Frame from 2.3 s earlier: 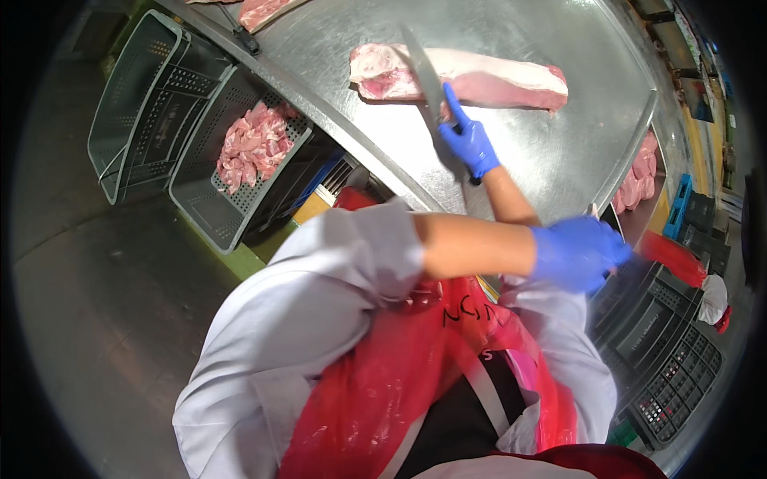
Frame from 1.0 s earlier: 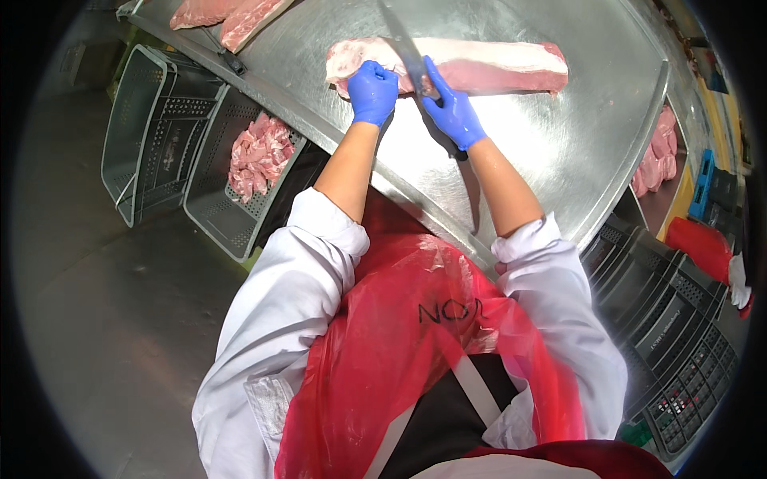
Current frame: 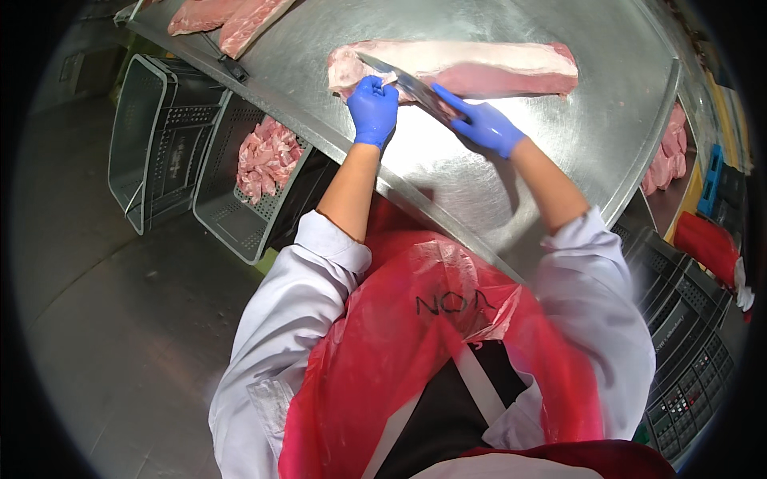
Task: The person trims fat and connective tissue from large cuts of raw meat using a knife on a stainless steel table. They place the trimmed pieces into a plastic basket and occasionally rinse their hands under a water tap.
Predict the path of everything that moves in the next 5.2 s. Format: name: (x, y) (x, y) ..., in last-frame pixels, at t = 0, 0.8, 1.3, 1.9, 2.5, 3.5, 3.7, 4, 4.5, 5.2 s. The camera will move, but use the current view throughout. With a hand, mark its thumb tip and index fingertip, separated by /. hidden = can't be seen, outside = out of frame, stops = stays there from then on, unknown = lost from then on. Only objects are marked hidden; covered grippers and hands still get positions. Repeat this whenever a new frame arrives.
large butcher knife: (424, 95) (421, 113) (407, 71) (399, 94) (391, 71) (349, 86) (435, 125) (477, 83) (398, 116) (559, 106)
small fatty meat scrap: (388, 79) (355, 97) hidden hidden hidden (273, 156) hidden hidden hidden hidden
small meat trimming: hidden hidden hidden hidden hidden hidden (370, 119) (365, 107) (359, 116) (240, 129)
left hand: (388, 86)/(383, 85) (357, 104)/(354, 104) (377, 110)/(362, 107) (405, 102)/(398, 108) (403, 101)/(402, 106) (279, 147)/(269, 145) (311, 146)/(303, 143) (378, 113)/(370, 118) (362, 113)/(356, 119) (238, 132)/(237, 136)
right hand: (447, 116)/(431, 83) (456, 130)/(435, 103) (431, 97)/(419, 57) (399, 141)/(419, 102) (377, 144)/(378, 138) (394, 106)/(359, 77) (481, 136)/(438, 113) (503, 123)/(486, 71) (433, 127)/(400, 108) (549, 124)/(565, 102)

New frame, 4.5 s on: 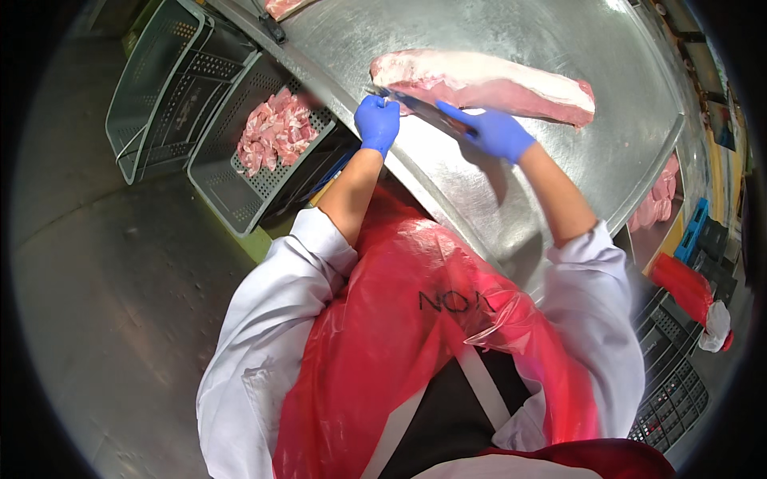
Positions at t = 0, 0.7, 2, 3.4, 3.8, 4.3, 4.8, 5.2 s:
large butcher knife: (431, 113) (574, 135) (570, 130) (571, 146) (555, 141) (556, 120) (547, 110) (530, 121)
long pork loin: (482, 83) (482, 83) (490, 95) (485, 85) (458, 75) stops
long strip of fat and meat: hidden hidden hidden (567, 94) (562, 83) (574, 87) (565, 76) (557, 69)
small meat trimming: (393, 104) (264, 92) hidden hidden hidden hidden hidden hidden
left hand: (392, 103)/(384, 108) (258, 95)/(256, 99) (521, 103)/(538, 82) (578, 88)/(569, 80) (578, 77)/(569, 66) (591, 83)/(582, 80) (594, 68)/(586, 66) (599, 53)/(593, 54)
right hand: (462, 130)/(436, 105) (563, 149)/(579, 132) (560, 136)/(583, 130) (573, 151)/(577, 122) (550, 147)/(563, 123) (553, 128)/(564, 108) (541, 136)/(551, 110) (529, 137)/(540, 111)

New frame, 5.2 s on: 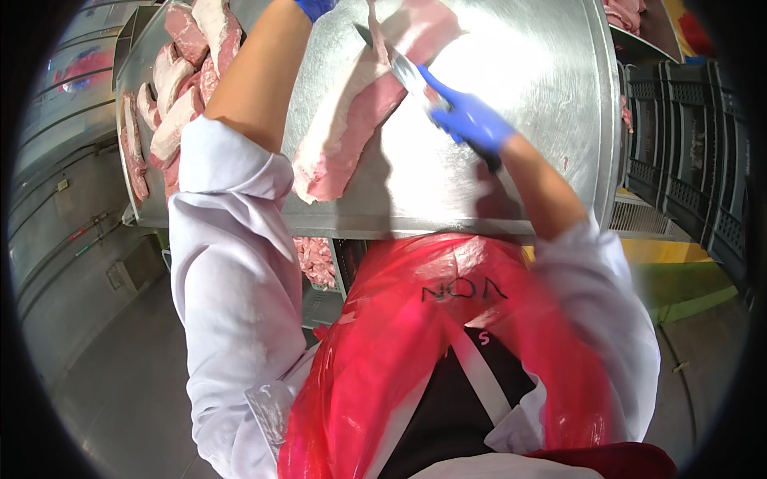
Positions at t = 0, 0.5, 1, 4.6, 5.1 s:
large butcher knife: (419, 90) (401, 96) (371, 101) (306, 199) (515, 117)
long strip of fat and meat: (375, 26) (361, 34) (341, 52) hidden (345, 162)
right hand: (431, 106)/(419, 67) (409, 110)/(399, 68) (383, 125)/(377, 87) (309, 199)/(290, 176) (515, 141)/(516, 100)

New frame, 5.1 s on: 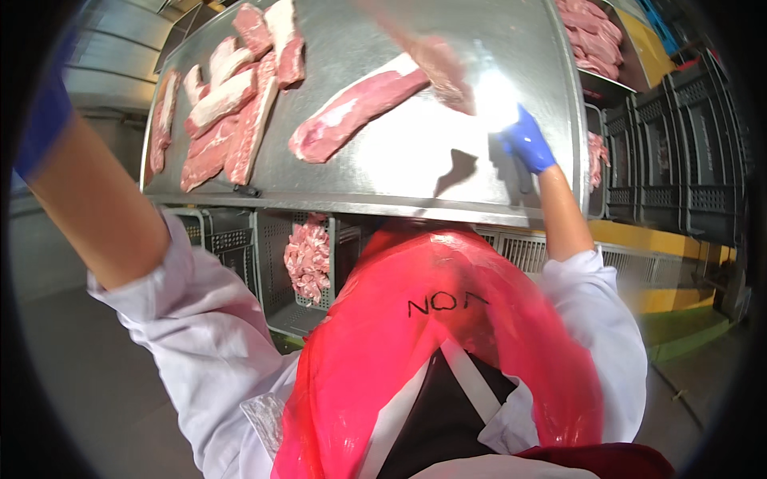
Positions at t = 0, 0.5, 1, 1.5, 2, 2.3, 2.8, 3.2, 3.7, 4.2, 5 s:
large butcher knife: (500, 110) (537, 142) (510, 132) (518, 144) (533, 154) (497, 173) (490, 154) (593, 187) (605, 241) (468, 76) (437, 109)
long strip of fat and meat: (407, 42) (426, 142) (421, 150) (417, 145) (413, 139) (402, 150) (451, 80) hidden hidden hidden hidden
pink meat chunk: hidden hidden (516, 123) (516, 123) (516, 123) (516, 123) (516, 123) (516, 123) (437, 150) (339, 186) hidden
left hand: (94, 21)/(106, 15) (476, 146)/(470, 126) (495, 143)/(492, 141) (453, 29)/(459, 36) (373, 180)/(360, 161) (448, 148)/(444, 140) (465, 84)/(463, 90) outside (433, 152)/(436, 139) (344, 187)/(339, 180) (265, 234)/(251, 224)
right hand: (500, 125)/(501, 101) (545, 165)/(548, 131) (524, 151)/(518, 127) (534, 163)/(528, 135) (540, 179)/(544, 143) (511, 186)/(505, 155) (504, 168)/(498, 144) (583, 214)/(603, 191) (591, 257)/(612, 242) (469, 88)/(480, 64) (429, 111)/(451, 88)

